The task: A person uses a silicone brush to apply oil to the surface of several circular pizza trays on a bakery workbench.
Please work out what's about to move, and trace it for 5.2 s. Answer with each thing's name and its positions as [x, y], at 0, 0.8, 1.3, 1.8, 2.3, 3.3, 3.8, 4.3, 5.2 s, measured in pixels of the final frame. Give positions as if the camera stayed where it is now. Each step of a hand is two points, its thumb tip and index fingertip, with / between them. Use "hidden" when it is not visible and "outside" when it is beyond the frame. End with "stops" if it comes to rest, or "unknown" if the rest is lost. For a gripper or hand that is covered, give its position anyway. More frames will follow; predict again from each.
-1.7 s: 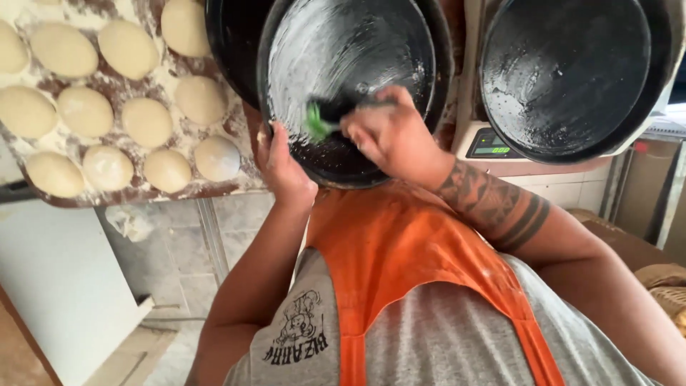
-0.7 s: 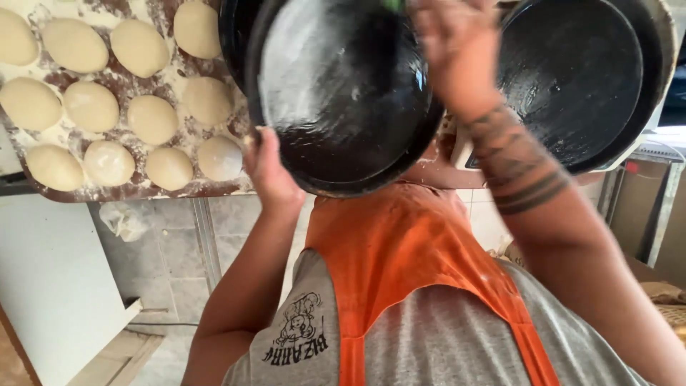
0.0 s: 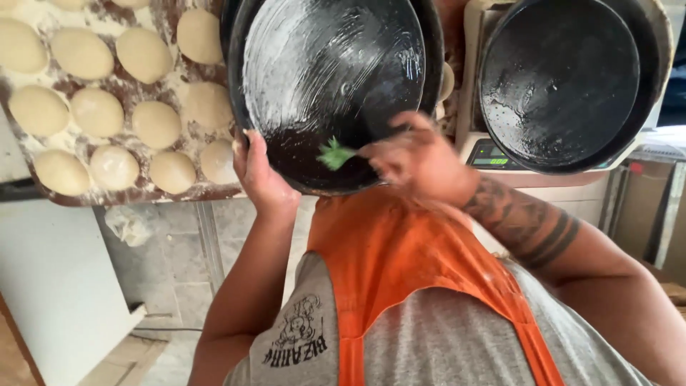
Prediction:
green silicone brush: [339, 155] [368, 164] [678, 111] [638, 104] [592, 91] [455, 156] [350, 175] [316, 160] [287, 167]
round black pizza tray: [334, 79] [367, 77] [539, 63] [572, 76] stops
small white cup of oil: [445, 81] [445, 81] [445, 81] [445, 81] [445, 81] [364, 161] [295, 166] stops
left hand: [251, 134]/[250, 125] [289, 116]/[294, 102] [490, 75]/[482, 80] [497, 114]/[470, 118] [385, 165]/[375, 172] [357, 174]/[360, 187] [289, 188]/[299, 195] [264, 105]/[261, 119] [250, 97]/[249, 107]
right hand: [377, 164]/[377, 156] [400, 190]/[397, 177] outside outside outside/[665, 117] [541, 185]/[528, 173] [404, 180]/[397, 179] [352, 143]/[345, 145] [296, 163]/[303, 166]

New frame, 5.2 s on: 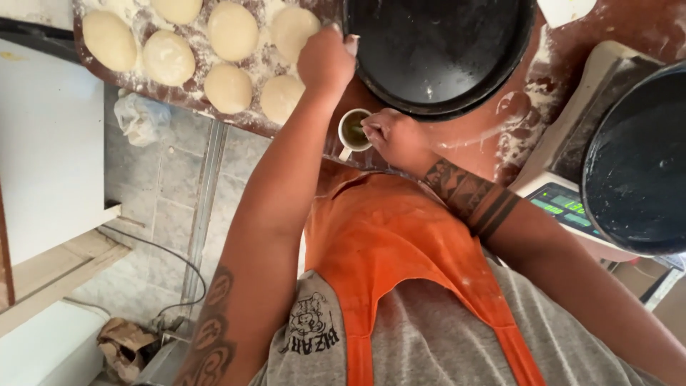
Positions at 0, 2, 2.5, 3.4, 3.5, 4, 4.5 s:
green silicone brush: [359, 130] hidden [401, 71] [358, 136] [372, 129] [423, 96] [481, 59]
left hand: [350, 41]/[342, 51] [260, 257]/[264, 247] [275, 251]/[280, 253] [272, 234]/[272, 236] [270, 230]/[271, 232] [266, 225]/[269, 226] [282, 264]/[278, 252]

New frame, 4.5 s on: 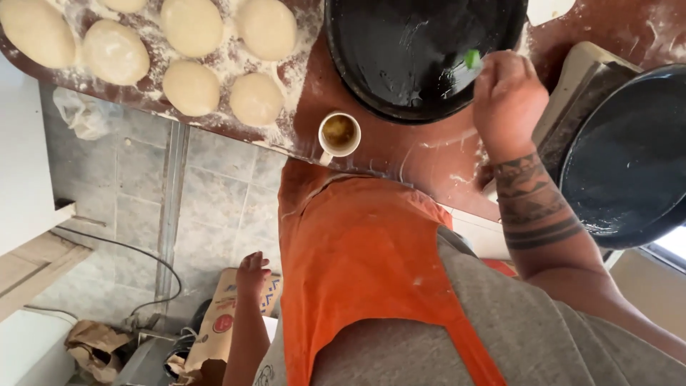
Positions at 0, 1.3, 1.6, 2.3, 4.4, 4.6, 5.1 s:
green silicone brush: [473, 59] hidden hidden [387, 68] hidden hidden [466, 102]
left hand: [265, 266]/[261, 253] [254, 252]/[258, 254] [238, 236]/[243, 236] [240, 251]/[244, 250] [249, 233]/[252, 234] [240, 217]/[241, 216] [347, 33]/[319, 38]

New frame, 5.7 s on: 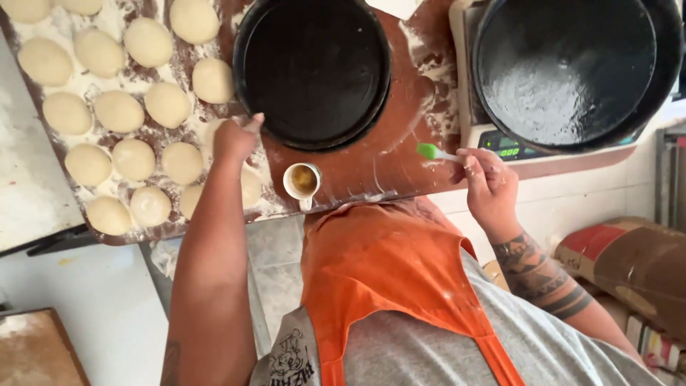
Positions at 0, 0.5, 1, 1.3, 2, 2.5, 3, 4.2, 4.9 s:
green silicone brush: [430, 151] [427, 159] [442, 157] [435, 171] [404, 146] [291, 176] [291, 176] hidden [257, 127]
round black pizza tray: [311, 66] [311, 63] [323, 38] [499, 28] [548, 50] stops
left hand: [257, 116]/[243, 129] [263, 121]/[252, 127] [260, 79]/[255, 81] [426, 67]/[415, 65] [274, 102]/[269, 109] [263, 119]/[253, 138] [240, 113]/[252, 116] [220, 123]/[252, 117] [254, 122]/[257, 117]
right hand: [470, 155]/[459, 152] [467, 164]/[456, 162] [487, 167]/[474, 163] [471, 179]/[462, 180] [445, 144]/[436, 145] [302, 171]/[299, 169] [299, 170]/[295, 169] [254, 68]/[257, 87] [273, 102]/[273, 111]

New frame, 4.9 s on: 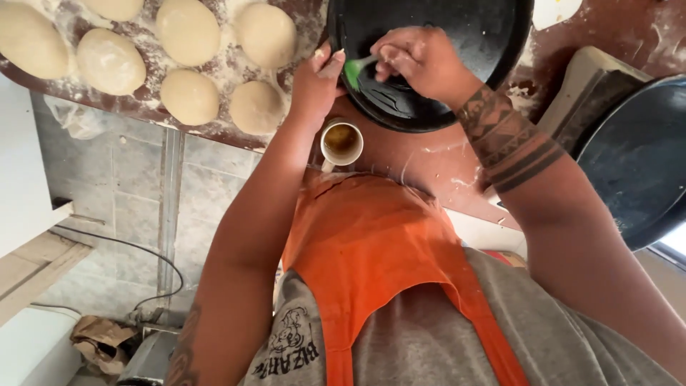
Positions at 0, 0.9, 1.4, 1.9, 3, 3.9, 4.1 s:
green silicone brush: [353, 71] [385, 88] [344, 33] hidden hidden hidden hidden
right hand: [394, 56]/[383, 64] [403, 70]/[395, 71] [369, 34]/[368, 34] outside/[390, 11] unknown

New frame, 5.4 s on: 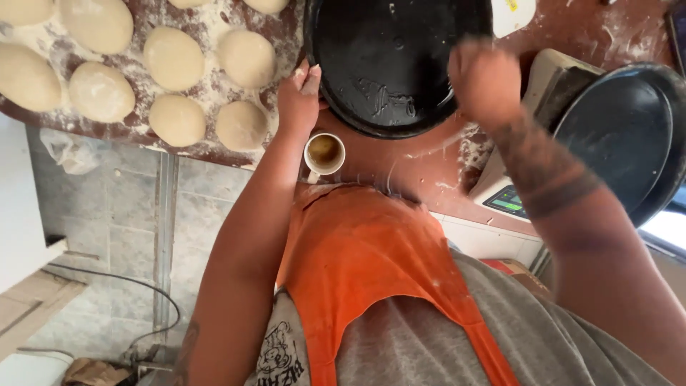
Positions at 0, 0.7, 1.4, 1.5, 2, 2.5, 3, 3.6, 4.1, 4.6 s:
green silicone brush: hidden [437, 40] [389, 5] [401, 2] outside [389, 126] [319, 15] outside [482, 50] outside
left hand: [316, 67]/[316, 53] [318, 69]/[317, 54] [317, 69]/[312, 57] [316, 67]/[316, 53] [317, 70]/[317, 55] [318, 73]/[317, 58] [309, 70]/[310, 70] [311, 65]/[325, 68] [307, 64]/[310, 100] [320, 66]/[319, 91]
right hand: [455, 51]/[462, 64] [458, 56]/[452, 67] [404, 18]/[402, 26] [399, 24]/[396, 31] [466, 7]/[477, 11] [410, 107]/[402, 104] [343, 16]/[341, 40] outside [501, 36]/[502, 41] outside

